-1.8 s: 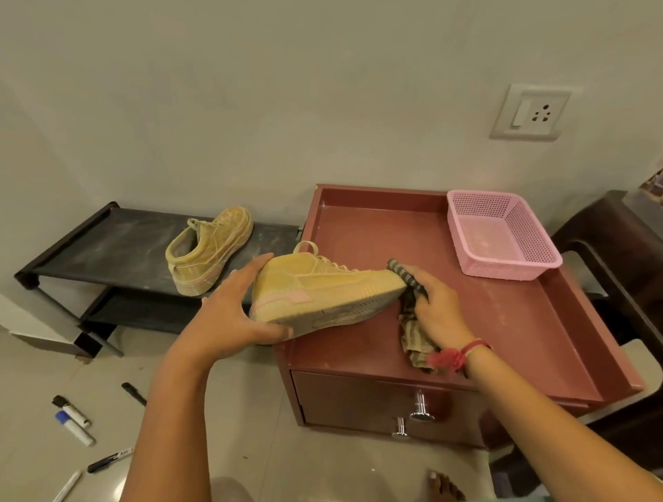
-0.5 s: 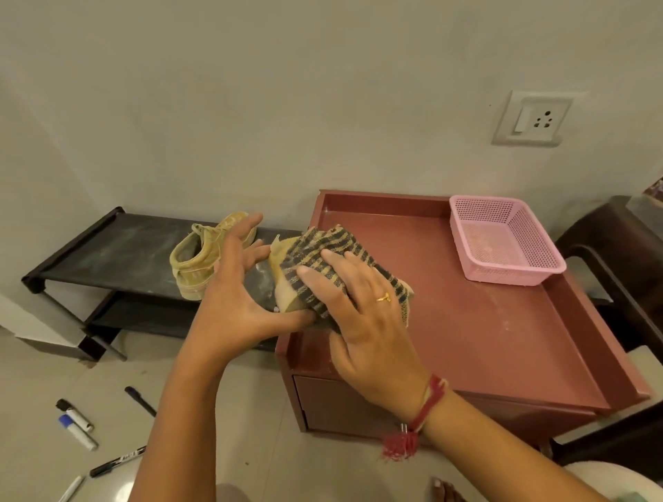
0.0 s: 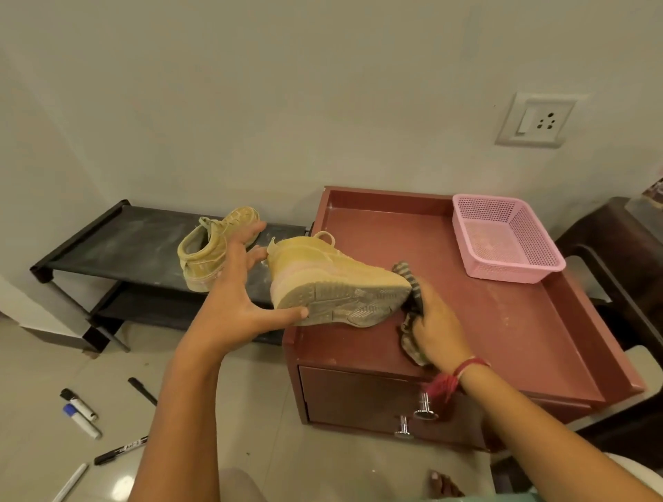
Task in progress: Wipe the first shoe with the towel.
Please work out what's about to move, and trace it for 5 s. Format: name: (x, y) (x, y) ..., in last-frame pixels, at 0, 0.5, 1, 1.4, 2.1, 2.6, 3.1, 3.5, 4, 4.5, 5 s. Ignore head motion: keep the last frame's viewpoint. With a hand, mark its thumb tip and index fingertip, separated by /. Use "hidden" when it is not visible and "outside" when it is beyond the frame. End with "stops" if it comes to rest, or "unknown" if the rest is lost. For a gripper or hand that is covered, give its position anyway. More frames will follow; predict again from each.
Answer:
yellow sneaker: (331, 285) (334, 285) (334, 289) (338, 294) (353, 282) (355, 289) (350, 279) (366, 285) (340, 291) (347, 294) (347, 287)
checked towel: (411, 313) (351, 271) (405, 279) (433, 308) (413, 326) (376, 338) (379, 341) (463, 233) (397, 288) (366, 264) (381, 279)
left hand: (310, 319)/(270, 222) (308, 331)/(277, 220) (311, 335)/(286, 234) (301, 339)/(294, 251) (294, 305)/(341, 232) (307, 242)/(278, 292) (336, 264)/(296, 257) (364, 307)/(332, 236) (336, 322)/(317, 239) (348, 322)/(335, 232) (353, 322)/(340, 237)
right hand: (417, 311)/(400, 276) (350, 317)/(291, 268) (403, 321)/(380, 268) (429, 315)/(406, 280) (383, 307)/(362, 255) (350, 326)/(361, 302) (361, 335)/(354, 298) (484, 229)/(480, 203) (366, 320)/(346, 271) (359, 291)/(326, 250) (397, 274)/(365, 234)

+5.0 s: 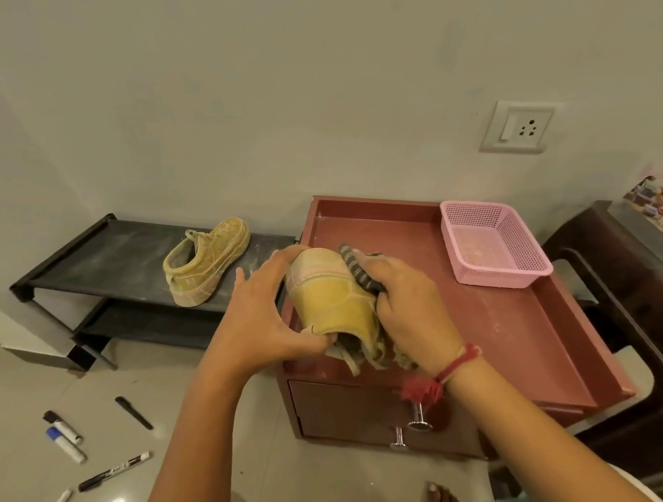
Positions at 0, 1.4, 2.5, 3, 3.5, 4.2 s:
yellow sneaker: (331, 300) hidden (321, 307) (322, 300) (316, 296) (313, 288)
checked towel: (368, 290) (357, 274) (401, 288) (412, 306) (389, 303) (389, 309)
right hand: (383, 285)/(351, 245) (327, 301)/(278, 271) (390, 276)/(386, 245) (428, 280)/(417, 275) (388, 269)/(382, 264) (373, 284)/(378, 267)

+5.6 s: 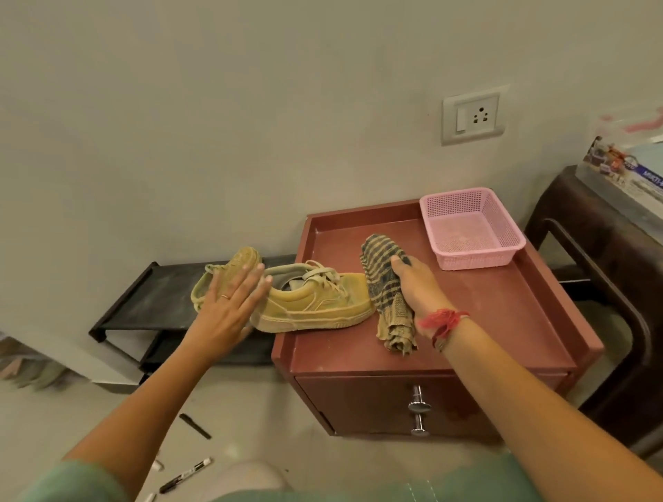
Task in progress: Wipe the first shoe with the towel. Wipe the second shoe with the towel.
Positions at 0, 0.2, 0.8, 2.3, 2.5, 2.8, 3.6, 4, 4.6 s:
yellow sneaker: (311, 299) (306, 297) (270, 275) (256, 284) stops
yellow sneaker: (223, 277) (223, 277) (223, 277) (223, 277) (223, 277) (212, 283) (326, 268) (316, 276) (307, 278)
checked towel: (387, 291) (377, 297) (382, 288) (314, 304) (317, 304) (323, 296) (439, 271) (428, 311) (391, 248)
left hand: (248, 336)/(267, 272) (256, 311)/(273, 268) (241, 324)/(216, 260) (218, 333)/(201, 288) (222, 331)/(203, 299) (205, 337)/(193, 300) (328, 314)/(314, 241) (328, 322)/(310, 252) (336, 316)/(304, 253)
right hand: (391, 253)/(383, 261) (379, 257)/(369, 265) (387, 252)/(377, 257) (314, 270)/(305, 275) (318, 269)/(308, 274) (326, 262)/(316, 269) (409, 283)/(393, 259) (389, 317)/(383, 290) (397, 250)/(375, 212)

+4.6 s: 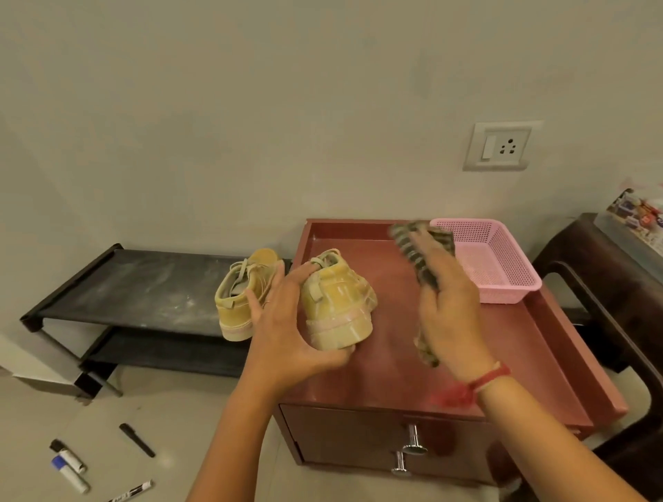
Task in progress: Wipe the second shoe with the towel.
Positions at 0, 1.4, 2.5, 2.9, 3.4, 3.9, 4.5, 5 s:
yellow sneaker: (338, 300) hidden (323, 317) (322, 318) (321, 320) (317, 322) (318, 329) (316, 316)
checked towel: (425, 274) (334, 284) (335, 290) (356, 309) (319, 300) (343, 302) (335, 311) (350, 303)
left hand: (354, 345)/(323, 266) (339, 339)/(310, 264) (340, 357)/(315, 266) (323, 378)/(309, 288) (312, 371)/(290, 292) (305, 377)/(293, 302) (303, 381)/(296, 311) (310, 368)/(278, 300)
right hand: (431, 277)/(411, 230) (314, 327)/(302, 329) (356, 315)/(315, 289) (372, 305)/(336, 264) (331, 336)/(290, 319) (344, 316)/(313, 298) (341, 315)/(301, 296) (353, 322)/(321, 298)

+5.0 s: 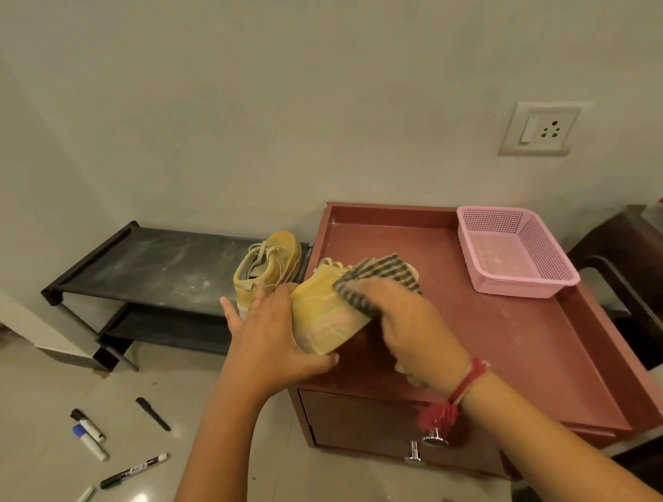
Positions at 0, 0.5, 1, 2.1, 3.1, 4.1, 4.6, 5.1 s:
yellow sneaker: (342, 302) (335, 304) (341, 306) (347, 309) (350, 309) (352, 314) (353, 314) (358, 312)
checked towel: (379, 290) (389, 303) (382, 311) (398, 308) (429, 298) (393, 303) (392, 304) (412, 311)
left hand: (336, 355)/(302, 283) (327, 354)/(306, 286) (325, 360)/(304, 288) (320, 363)/(306, 284) (319, 363)/(316, 281) (318, 369)/(316, 283) (319, 368)/(315, 283) (324, 365)/(329, 284)
right hand: (383, 310)/(348, 283) (395, 320)/(361, 292) (385, 327)/(345, 302) (401, 316)/(367, 285) (415, 314)/(383, 280) (391, 313)/(356, 282) (396, 317)/(360, 291) (419, 282)/(388, 252)

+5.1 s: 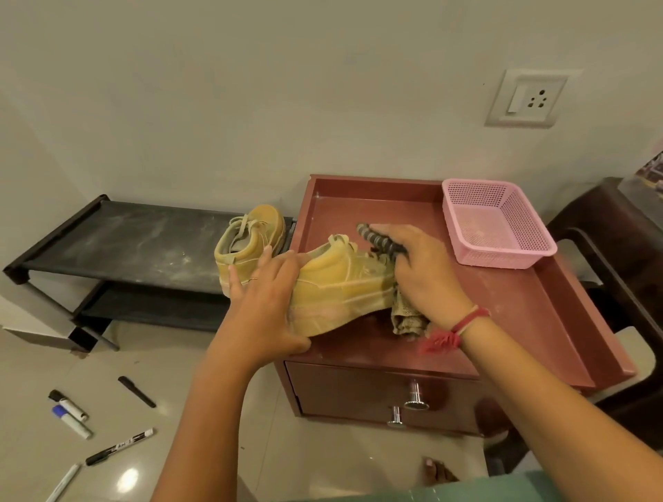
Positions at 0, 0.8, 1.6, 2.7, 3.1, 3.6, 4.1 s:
checked towel: (398, 282) (378, 280) (409, 289) (382, 291) (352, 277) (397, 292) (389, 281)
right hand: (405, 253)/(375, 223) (381, 286)/(341, 268) (420, 264)/(391, 242) (379, 275)/(349, 240) (347, 302)/(310, 277) (393, 270)/(374, 239) (387, 291)/(349, 266)

